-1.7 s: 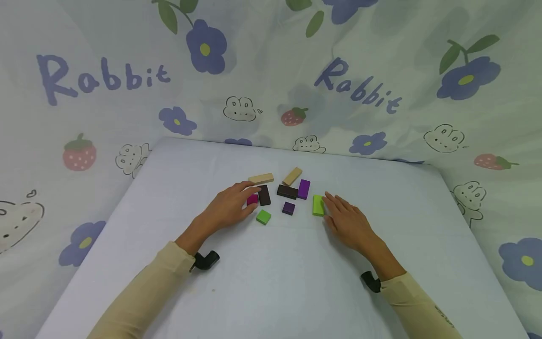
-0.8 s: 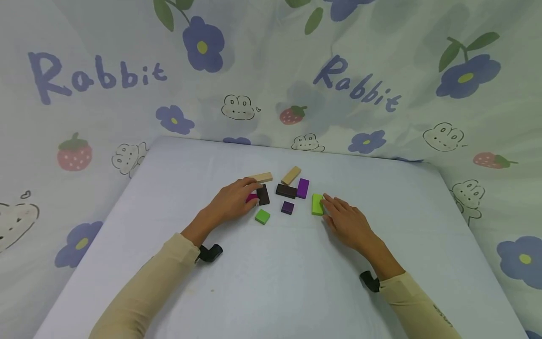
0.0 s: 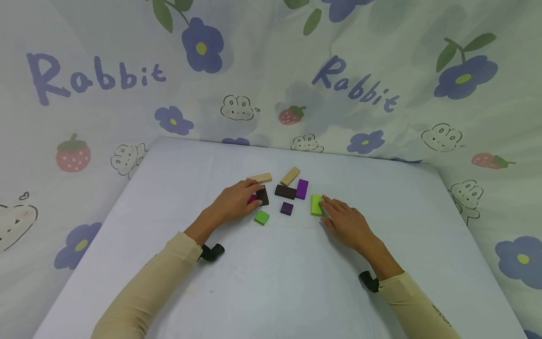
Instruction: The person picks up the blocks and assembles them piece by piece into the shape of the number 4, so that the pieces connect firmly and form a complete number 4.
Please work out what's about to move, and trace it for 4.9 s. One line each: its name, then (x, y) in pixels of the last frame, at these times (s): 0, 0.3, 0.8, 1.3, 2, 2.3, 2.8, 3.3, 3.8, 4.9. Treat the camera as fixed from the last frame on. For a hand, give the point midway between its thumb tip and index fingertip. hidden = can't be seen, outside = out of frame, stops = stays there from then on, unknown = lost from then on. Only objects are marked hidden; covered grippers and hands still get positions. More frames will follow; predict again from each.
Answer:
lime green rectangular block: (317, 205) (317, 205) (317, 206) (316, 207) (317, 206) (317, 205) (316, 207) (315, 209) (314, 213) (306, 223)
dark brown rectangular block: (263, 196) (262, 196) (263, 197) (262, 196) (262, 196) (262, 196) (264, 198) (267, 200) (270, 202) (273, 206)
right hand: (313, 212) (313, 213) (313, 213) (312, 214) (310, 212) (309, 211) (309, 213) (309, 214) (307, 218) (298, 229)

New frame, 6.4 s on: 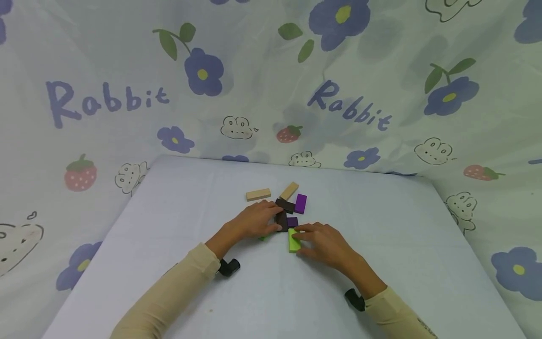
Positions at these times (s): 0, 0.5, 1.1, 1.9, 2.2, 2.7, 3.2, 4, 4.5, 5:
lime green rectangular block: (294, 240) (294, 240) (294, 242) (290, 243) (290, 244) (289, 245) (288, 247) stops
left hand: (273, 220) (274, 220) (275, 220) (278, 220) (279, 221) (279, 222) (279, 224) (278, 230) (279, 233) (279, 238)
right hand: (286, 248) (286, 249) (285, 251) (284, 250) (283, 251) (282, 251) (281, 253) (291, 242) (295, 230) (292, 228)

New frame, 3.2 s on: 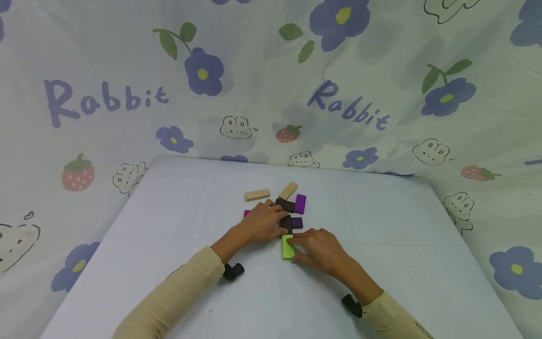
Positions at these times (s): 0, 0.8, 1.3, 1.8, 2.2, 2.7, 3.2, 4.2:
dark purple square block: (297, 223) (297, 223) (297, 223) (297, 223) (297, 224) (297, 222) (295, 215) (285, 214)
left hand: (278, 224) (278, 230) (278, 233) (278, 238) (278, 239) unknown
right hand: (281, 253) (291, 242) (295, 230) (292, 228) (289, 226) (287, 225) (286, 218) (276, 216)

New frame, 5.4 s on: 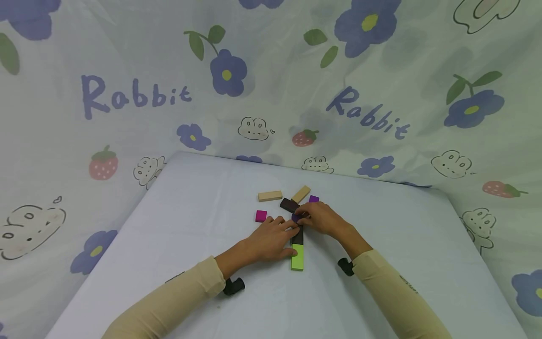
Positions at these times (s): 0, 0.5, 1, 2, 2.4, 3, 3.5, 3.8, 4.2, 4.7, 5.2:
right hand: (288, 220) (288, 220) (290, 219) (316, 210) (321, 211) (321, 212) (315, 210) (310, 208) (305, 209) stops

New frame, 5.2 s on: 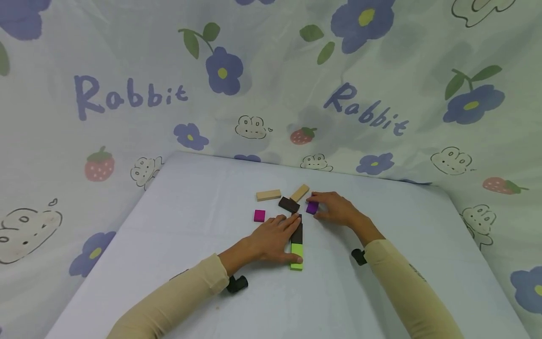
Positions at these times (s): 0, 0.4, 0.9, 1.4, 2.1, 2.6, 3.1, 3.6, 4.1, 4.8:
bright purple rectangular block: (313, 206) (315, 208) (318, 211) (320, 213) (316, 217) (313, 218) stops
right hand: (302, 209) (305, 211) (309, 213) (310, 215) (305, 220) (303, 222) stops

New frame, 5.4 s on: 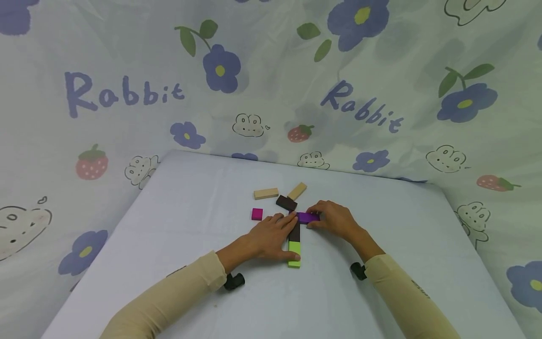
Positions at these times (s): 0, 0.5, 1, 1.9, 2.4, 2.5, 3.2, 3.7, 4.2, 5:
right hand: (298, 221) (298, 217) (298, 220) (302, 199) (302, 197) (302, 196) (298, 192) (292, 190) stops

